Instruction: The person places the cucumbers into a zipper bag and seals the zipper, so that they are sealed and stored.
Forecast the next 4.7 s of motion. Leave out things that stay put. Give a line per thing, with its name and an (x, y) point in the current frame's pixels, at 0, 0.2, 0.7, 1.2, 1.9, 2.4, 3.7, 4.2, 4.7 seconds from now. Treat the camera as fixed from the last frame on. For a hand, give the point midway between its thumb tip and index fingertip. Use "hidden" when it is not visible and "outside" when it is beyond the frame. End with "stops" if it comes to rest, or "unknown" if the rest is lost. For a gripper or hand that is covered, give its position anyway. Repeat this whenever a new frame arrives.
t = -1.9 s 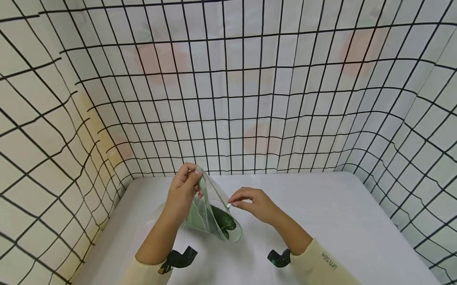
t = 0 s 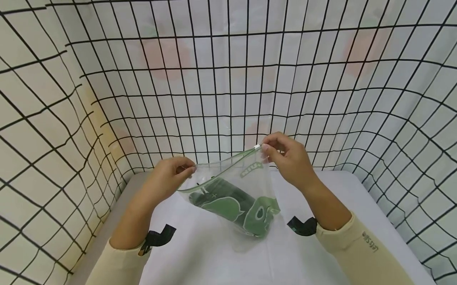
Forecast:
clear green-printed zipper bag of cucumbers: (234, 194) (237, 194) (244, 196) (245, 202) (242, 197) (240, 191) (238, 175) (238, 172) (237, 155)
left hand: (200, 170) (204, 168) (229, 159) (249, 156) (245, 154) (238, 151) (208, 149) (195, 147) (200, 137)
right hand: (265, 146) (261, 147) (252, 150) (252, 153) (250, 151) (255, 143) (284, 134) (290, 131) (284, 122)

